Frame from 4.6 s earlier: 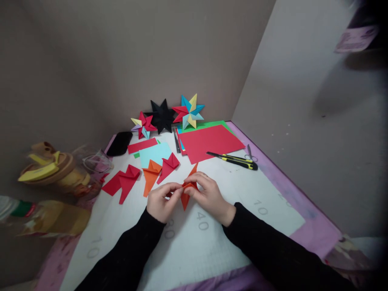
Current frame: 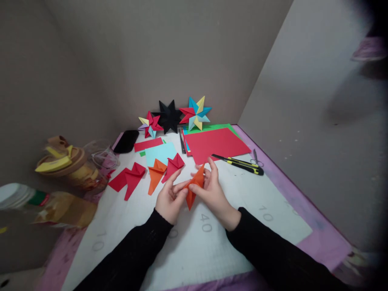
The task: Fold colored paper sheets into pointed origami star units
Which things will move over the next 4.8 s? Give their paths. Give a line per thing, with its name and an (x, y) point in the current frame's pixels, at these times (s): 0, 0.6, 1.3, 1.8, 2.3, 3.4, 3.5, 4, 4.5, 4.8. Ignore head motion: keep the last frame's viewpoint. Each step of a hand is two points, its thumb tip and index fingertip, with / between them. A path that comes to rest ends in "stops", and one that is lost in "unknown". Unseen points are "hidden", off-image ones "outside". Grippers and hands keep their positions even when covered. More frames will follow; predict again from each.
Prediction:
orange origami star unit: (195, 186) (196, 185) (195, 193) (192, 197) (200, 187) (185, 177) (188, 182) (192, 187) (193, 192) (193, 191)
left hand: (189, 188)/(180, 170) (189, 189)/(187, 191) (189, 189)/(187, 194) (188, 190)/(186, 195) (186, 188)/(185, 190) (179, 180)/(177, 187) (184, 184)/(181, 191) (185, 187)/(185, 191) (186, 191)/(185, 196) (185, 189)/(186, 195)
right hand: (191, 185)/(208, 160) (194, 183)/(204, 160) (191, 185)/(196, 164) (189, 187)/(196, 164) (198, 177)/(207, 159) (197, 178)/(199, 164) (193, 181)/(192, 176) (192, 184)/(192, 189) (189, 191)/(191, 179) (189, 195)/(189, 178)

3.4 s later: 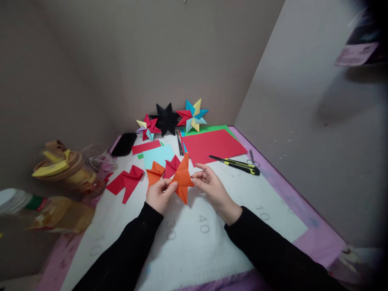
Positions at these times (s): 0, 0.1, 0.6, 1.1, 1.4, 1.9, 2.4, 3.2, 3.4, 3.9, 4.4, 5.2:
orange origami star unit: (182, 179) (186, 183) (190, 189) (190, 194) (190, 192) (194, 189) (190, 186) (190, 188) (193, 192) (193, 196) (191, 193) (193, 186)
left hand: (177, 182)/(175, 189) (182, 186)/(179, 193) (183, 189)/(183, 193) (183, 193)/(183, 198) (183, 191)/(184, 197) (182, 191)/(183, 197) (184, 191)/(181, 197) (183, 190)/(180, 197) (185, 192)/(184, 201) (185, 193)/(183, 203) (183, 191)/(181, 200) (175, 184)/(175, 190)
right hand: (194, 179)/(196, 166) (190, 182)/(190, 177) (189, 186)/(190, 190) (187, 192)/(188, 180) (186, 196)/(187, 180) (190, 186)/(195, 174) (185, 191)/(189, 178) (190, 188)/(189, 179) (185, 192)/(187, 193) (198, 177)/(200, 179) (207, 167)/(207, 167) (191, 187)/(189, 185)

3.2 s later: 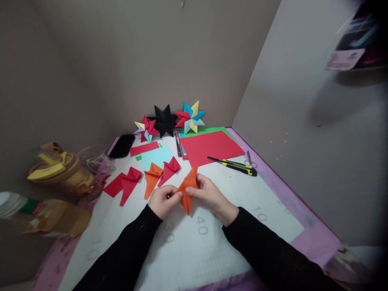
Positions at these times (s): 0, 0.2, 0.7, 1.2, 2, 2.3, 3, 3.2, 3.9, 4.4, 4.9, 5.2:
orange origami star unit: (188, 190) (191, 194) (191, 198) (189, 195) (191, 187) (189, 191) (190, 192) (188, 194) (187, 183) (177, 176) (174, 173) (159, 167)
left hand: (181, 192)/(178, 199) (183, 194)/(182, 203) (183, 195)/(181, 205) (181, 193)/(179, 202) (174, 186)/(173, 191) (180, 190)/(180, 191) (181, 192)/(182, 195) (180, 191)/(179, 196) (179, 188)/(179, 188) (175, 184)/(172, 193) (174, 183)/(171, 193) (160, 174)/(159, 185)
right hand: (187, 189)/(187, 181) (183, 194)/(185, 194) (196, 179)/(198, 181) (205, 169)/(205, 169) (189, 188)/(187, 187) (185, 193)/(183, 192) (186, 190)/(187, 190) (184, 192)/(185, 191) (185, 193)/(187, 195) (191, 181)/(193, 184) (182, 191)/(189, 197) (188, 185)/(192, 190)

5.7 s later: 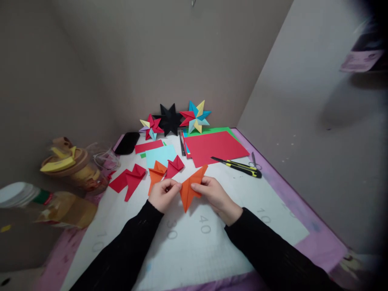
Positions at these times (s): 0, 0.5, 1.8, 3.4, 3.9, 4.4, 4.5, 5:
orange origami star unit: (192, 187) (192, 182) (186, 204) (141, 152) stops
light blue paper sheet: (161, 156) (161, 156) (161, 156) (161, 156) (161, 156) (119, 151) (118, 151) (115, 147)
left hand: (180, 183)/(179, 190) (181, 188)/(182, 188) (190, 195)/(187, 198) (173, 196)/(164, 176) stops
right hand: (191, 184)/(192, 187) (194, 184)/(189, 185) (188, 188)/(191, 190) (148, 139)/(150, 139) (168, 142)/(170, 141) (169, 147)/(170, 138) (169, 147)/(170, 138) (172, 147)/(173, 145)

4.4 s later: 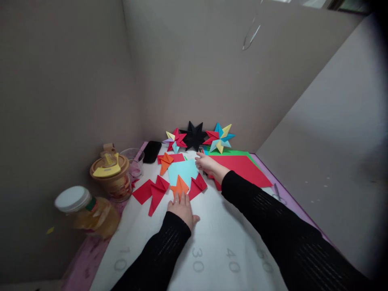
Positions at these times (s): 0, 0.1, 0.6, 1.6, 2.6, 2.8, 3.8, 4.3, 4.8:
light blue paper sheet: (183, 171) (183, 171) (185, 168) (212, 197) (204, 200) (203, 189) (215, 207) (215, 199) (215, 204)
light blue paper sheet: hidden hidden hidden hidden (226, 193) (242, 175) (237, 177) stops
left hand: (197, 217)/(187, 194) (197, 217)/(187, 194) (195, 217)/(187, 191) (207, 203)/(203, 187) (207, 198)/(202, 205) (204, 195)/(200, 194) (207, 202)/(204, 194) (204, 193)/(203, 187) (211, 206)/(204, 198)
right hand: (195, 163)/(195, 153) (194, 163)/(195, 154) (197, 163)/(199, 162) (247, 206)/(225, 189) (233, 201)/(230, 192) (247, 189)/(249, 179) (240, 218)/(233, 214) (236, 202)/(241, 212) (239, 204)/(238, 208)

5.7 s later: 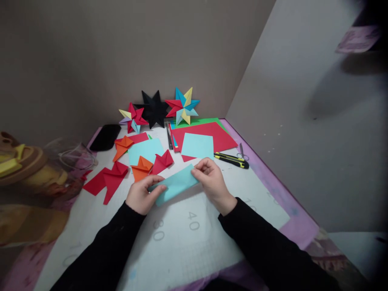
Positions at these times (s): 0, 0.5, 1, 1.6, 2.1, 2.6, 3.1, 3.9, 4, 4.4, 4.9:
light blue paper sheet: (175, 184) (179, 178) (180, 178) (183, 179) (182, 179) (183, 179) (183, 180) stops
left hand: (166, 186)/(164, 181) (163, 181)/(159, 177) (160, 179)/(155, 175) (163, 182)/(162, 173) (162, 181)/(159, 172) (161, 182)/(160, 175) (163, 184)/(161, 175) (164, 187)/(164, 178) (164, 187)/(164, 179) (163, 184)/(161, 175) (162, 183)/(163, 177)
right hand: (193, 170)/(197, 169) (198, 164)/(199, 168) (200, 163)/(200, 166) (202, 161)/(203, 166) (202, 162)/(203, 166) (202, 162)/(203, 165) (203, 162)/(203, 165) (201, 162)/(202, 166) (201, 162)/(202, 166) (197, 165)/(198, 166) (198, 164)/(199, 167)

